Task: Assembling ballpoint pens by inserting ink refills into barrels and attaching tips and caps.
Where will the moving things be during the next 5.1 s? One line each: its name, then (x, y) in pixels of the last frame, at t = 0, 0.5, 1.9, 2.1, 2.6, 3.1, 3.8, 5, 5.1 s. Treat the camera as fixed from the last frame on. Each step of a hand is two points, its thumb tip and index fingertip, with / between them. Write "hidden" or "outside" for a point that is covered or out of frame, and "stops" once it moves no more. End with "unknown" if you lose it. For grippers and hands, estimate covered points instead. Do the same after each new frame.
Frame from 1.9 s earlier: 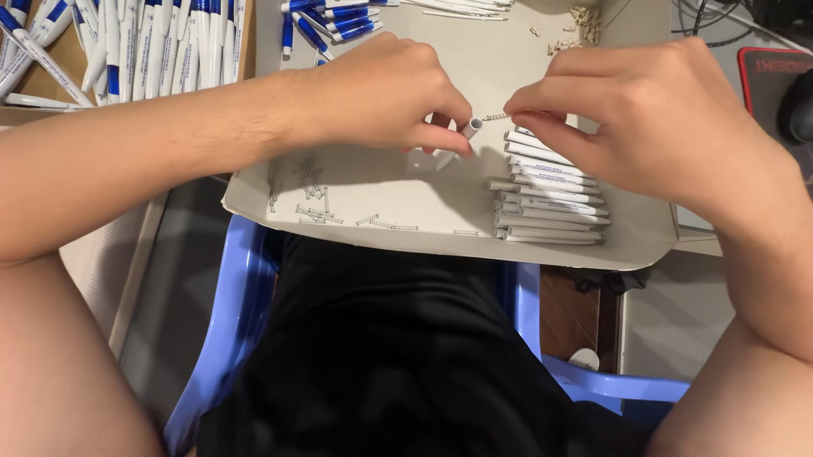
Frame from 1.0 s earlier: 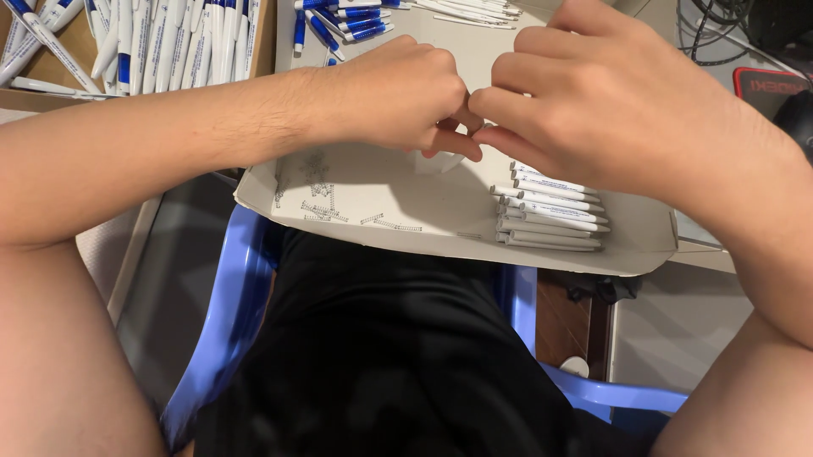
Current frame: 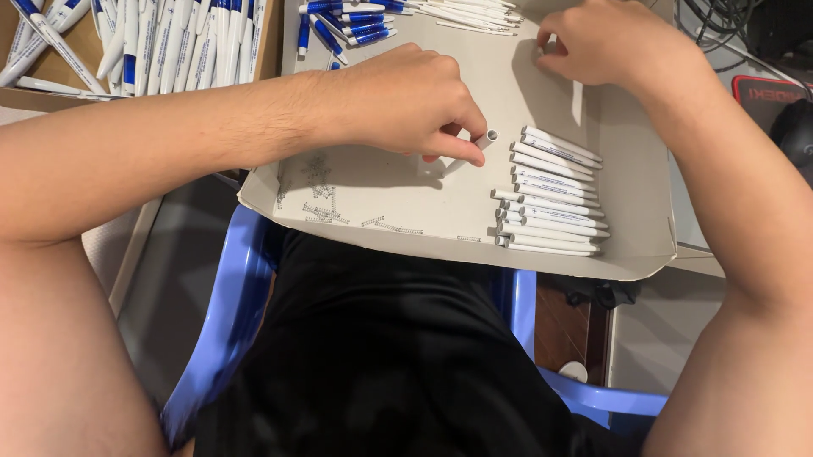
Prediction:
small cream plastic click piece: (540, 51) (555, 37) hidden hidden hidden hidden hidden hidden hidden
left hand: (480, 160)/(458, 156) (479, 161)/(453, 157) (483, 163)/(453, 163) (481, 162)/(444, 161) (480, 163)/(446, 163) (480, 165)/(448, 163) (344, 78)/(325, 54) (444, 91)/(465, 96) (437, 94)/(468, 100)
right hand: (547, 61)/(548, 58) (561, 39)/(561, 40) (495, 138)/(485, 135) (493, 136)/(487, 135) (511, 129)/(491, 132) (503, 140)/(483, 136) (485, 138)/(479, 123) (471, 149)/(470, 133) (472, 150)/(474, 133)

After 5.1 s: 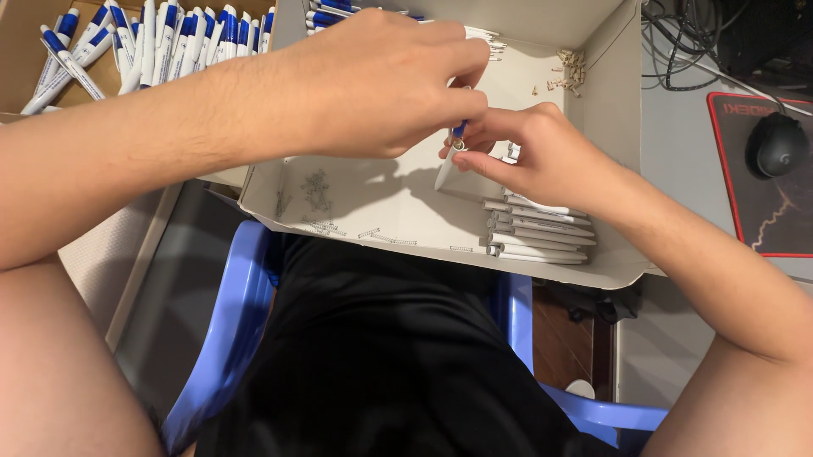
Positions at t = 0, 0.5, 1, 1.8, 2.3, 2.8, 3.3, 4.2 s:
blue pen cap with white clip: (459, 129) (457, 146) (455, 135) (460, 133) (460, 133) (463, 133) (463, 136) (446, 136)
left hand: (423, 109)/(452, 114) (415, 108)/(463, 125) (416, 123)/(429, 127) (446, 147)/(447, 139) (444, 143)/(433, 135) (450, 145)/(442, 140) (447, 151)/(446, 148) (440, 148)/(430, 142)
right hand: (458, 160)/(460, 145) (457, 164)/(455, 161) (455, 167)/(454, 167) (456, 168)/(457, 172) (454, 168)/(454, 172) (454, 168)/(452, 172) (453, 169)/(454, 172) (496, 154)/(444, 161)

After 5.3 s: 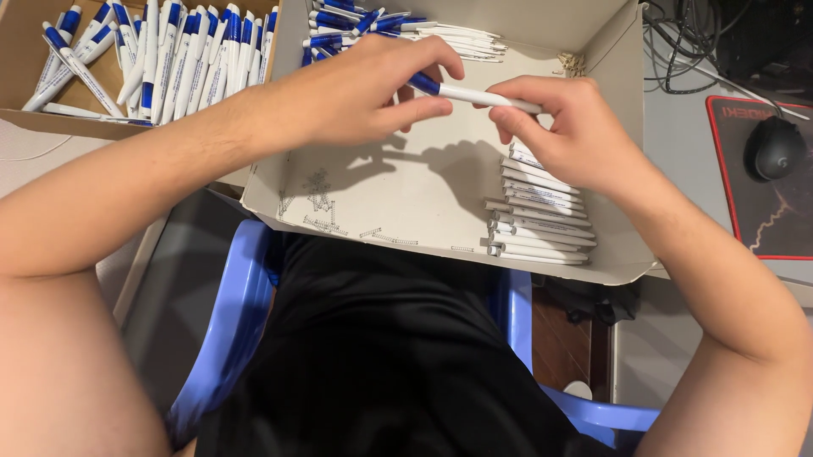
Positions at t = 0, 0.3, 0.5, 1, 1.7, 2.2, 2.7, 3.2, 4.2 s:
white pen barrel: (489, 99) (487, 103) (488, 111) (474, 130) (482, 130) (470, 140) (469, 144) (490, 140) (483, 153)
blue pen cap with white clip: (423, 83) (421, 98) (425, 108) (416, 123) (412, 126) (410, 132) (409, 135) (430, 136) (424, 145)
left hand: (450, 110)/(456, 82) (435, 124)/(429, 119) (438, 130)/(414, 129) (440, 146)/(413, 139) (447, 140)/(400, 147) (446, 150)/(397, 155) (449, 156)/(390, 156) (441, 149)/(424, 155) (441, 155)/(420, 163)
right hand: (494, 109)/(484, 124) (493, 111)/(482, 125) (494, 117)/(480, 119) (483, 132)/(495, 164) (487, 141)/(491, 134) (482, 146)/(483, 162) (482, 149)/(473, 171) (481, 146)/(482, 144) (474, 163)/(475, 153)

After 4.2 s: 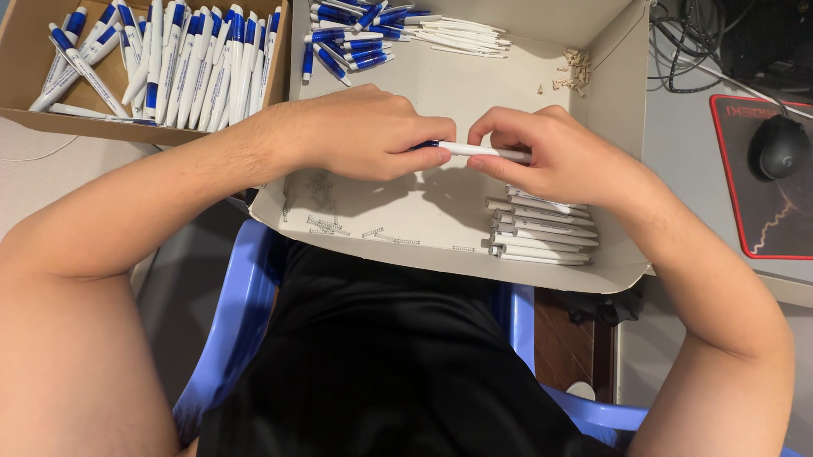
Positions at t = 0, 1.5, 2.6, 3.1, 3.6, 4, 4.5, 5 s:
white pen barrel: (485, 152) (486, 188) (487, 172) (489, 165) (490, 163) (487, 167) stops
blue pen cap with white clip: (426, 145) (419, 181) (412, 166) (412, 160) (410, 164) (412, 163) (412, 166) (417, 173)
left hand: (443, 154)/(422, 163) (411, 184)/(418, 189) (416, 176)/(413, 164) (414, 168)/(406, 160) (411, 172)/(398, 168) (413, 172)/(396, 168) (413, 175)/(403, 168) (407, 166)/(404, 170)
right hand: (475, 163)/(477, 152) (530, 202)/(525, 192) (537, 175)/(539, 198) (532, 176)/(547, 206) (536, 165)/(526, 174) (537, 167)/(532, 196) (537, 167)/(542, 203) (540, 167)/(538, 196)

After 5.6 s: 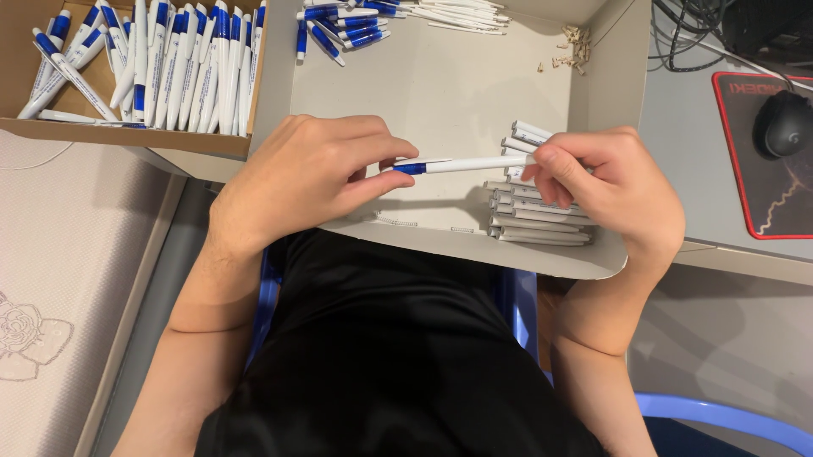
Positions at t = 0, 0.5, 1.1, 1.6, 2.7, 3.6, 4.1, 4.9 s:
white pen barrel: (484, 163) (485, 155) (482, 160) (482, 165) (481, 170) (481, 169) (481, 172) (497, 136)
blue pen cap with white clip: (405, 168) (404, 158) (404, 162) (405, 164) (404, 168) (403, 170) (402, 169) (376, 110)
left hand: (408, 179)/(405, 160) (405, 164)/(401, 153) (405, 169)/(400, 156) (405, 169)/(400, 155) (407, 175)/(400, 164) (408, 174)/(400, 166) (407, 173)/(400, 165) (386, 116)/(383, 93)
right hand: (541, 145)/(553, 201) (529, 156)/(527, 169) (528, 157)/(525, 163) (518, 169)/(523, 185) (525, 164)/(531, 202) (523, 170)/(515, 182) (521, 172)/(516, 195) (560, 161)/(544, 174)

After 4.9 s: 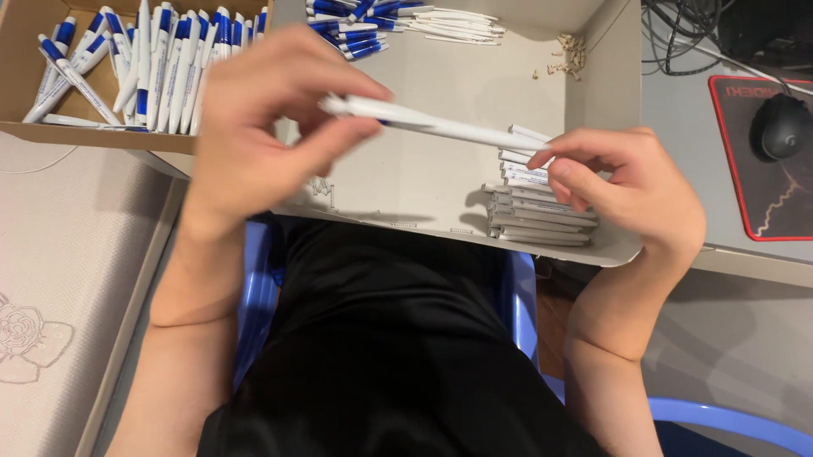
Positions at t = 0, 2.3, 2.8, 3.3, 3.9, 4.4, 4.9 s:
thin white ink refill: hidden hidden hidden hidden (462, 44) (487, 86) (531, 160)
right hand: (554, 162)/(538, 175) (543, 187)/(530, 190) (536, 201)/(519, 197) (536, 200)/(517, 195) (534, 200)/(516, 197) (551, 182)/(544, 86) (544, 188)/(512, 145)

